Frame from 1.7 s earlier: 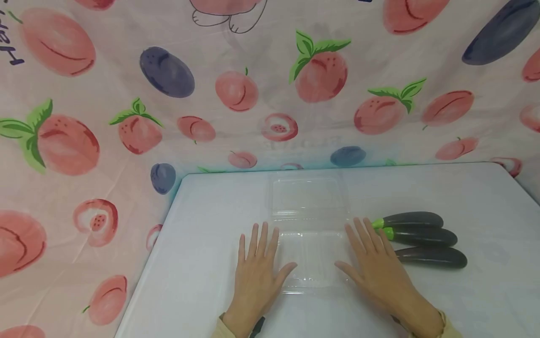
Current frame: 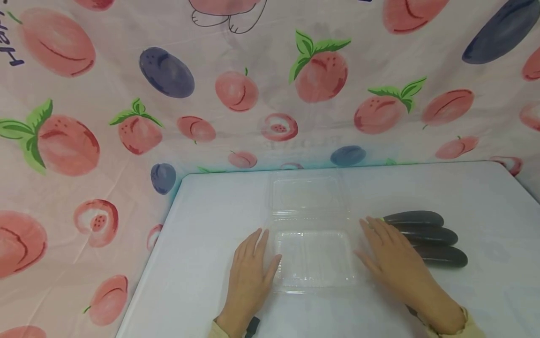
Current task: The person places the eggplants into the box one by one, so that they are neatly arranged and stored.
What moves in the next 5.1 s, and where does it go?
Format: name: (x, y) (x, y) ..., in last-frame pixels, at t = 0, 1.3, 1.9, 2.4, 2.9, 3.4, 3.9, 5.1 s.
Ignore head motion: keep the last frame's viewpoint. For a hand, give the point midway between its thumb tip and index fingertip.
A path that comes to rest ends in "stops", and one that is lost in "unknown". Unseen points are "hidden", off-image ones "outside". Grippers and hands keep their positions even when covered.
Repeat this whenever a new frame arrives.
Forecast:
right hand: (359, 236) (378, 240) (383, 244) (389, 247) (389, 253) stops

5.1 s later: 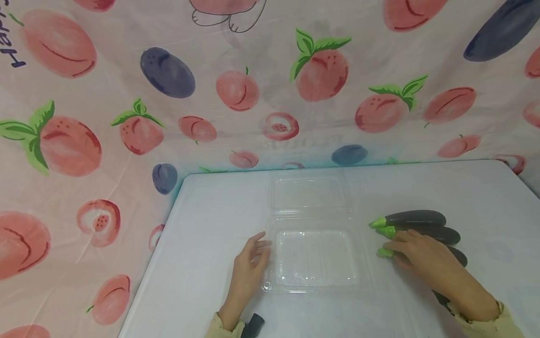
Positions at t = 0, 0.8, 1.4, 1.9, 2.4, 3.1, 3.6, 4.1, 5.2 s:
dark purple eggplant with green stem: (427, 253) (425, 249) (424, 245) (418, 239) (408, 235) (392, 232) (383, 228) (372, 227) (349, 226)
right hand: (390, 256) (389, 249) (387, 244) (383, 241) (374, 237) (360, 235) (350, 233) (341, 231) (318, 232)

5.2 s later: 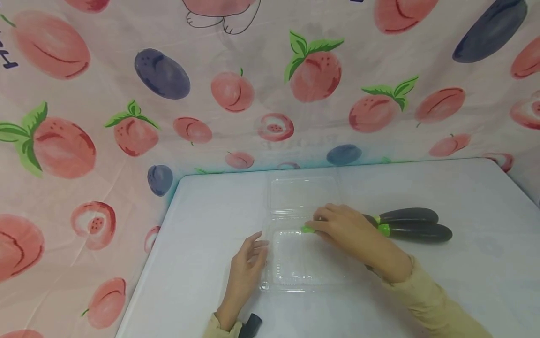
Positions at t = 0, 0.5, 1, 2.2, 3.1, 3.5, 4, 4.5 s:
dark purple eggplant with green stem: (343, 224) (334, 224) (324, 226) (314, 231) stops
right hand: (314, 231) (305, 233) (297, 235) (291, 239) stops

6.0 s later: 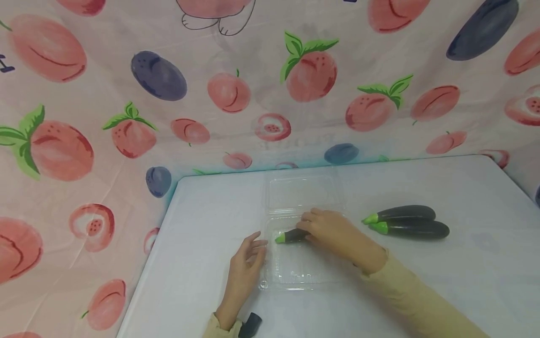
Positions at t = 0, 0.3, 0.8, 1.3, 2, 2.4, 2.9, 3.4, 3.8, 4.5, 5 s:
right hand: (305, 234) (311, 232) (323, 229) (330, 227) (340, 224) (345, 222) (352, 222) (362, 221) (369, 222) (380, 225) (384, 226)

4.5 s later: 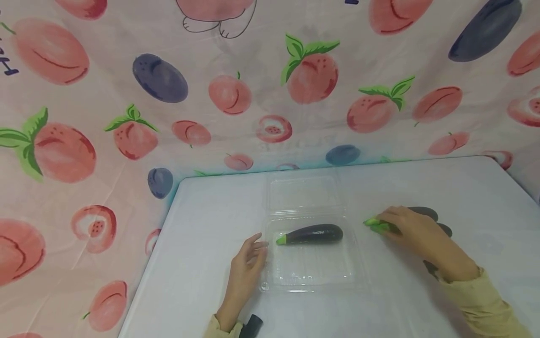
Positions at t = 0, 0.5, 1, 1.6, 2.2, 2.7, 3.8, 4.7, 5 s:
dark purple eggplant with green stem: (413, 230) (413, 230) (413, 230) (413, 230) (413, 230) (412, 229) (406, 226) (395, 224) (390, 224)
right hand: (382, 227) (385, 228) (388, 230) (389, 230) (390, 230) (388, 231) (381, 225) (371, 224) (366, 224)

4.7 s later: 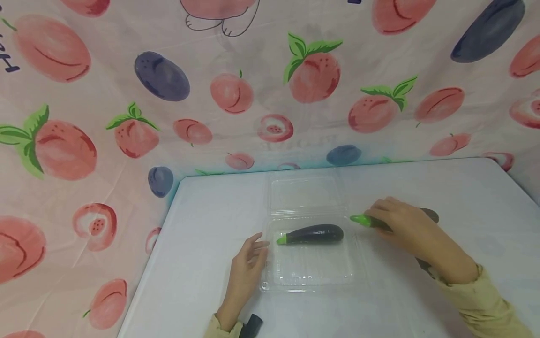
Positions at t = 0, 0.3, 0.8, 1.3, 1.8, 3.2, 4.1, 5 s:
dark purple eggplant with green stem: (397, 224) (391, 224) (381, 224) (371, 226) (363, 228) (341, 231) (328, 236) (321, 242)
right hand: (372, 224) (367, 224) (356, 223) (346, 226) (338, 227) (318, 232) (307, 240) (300, 250)

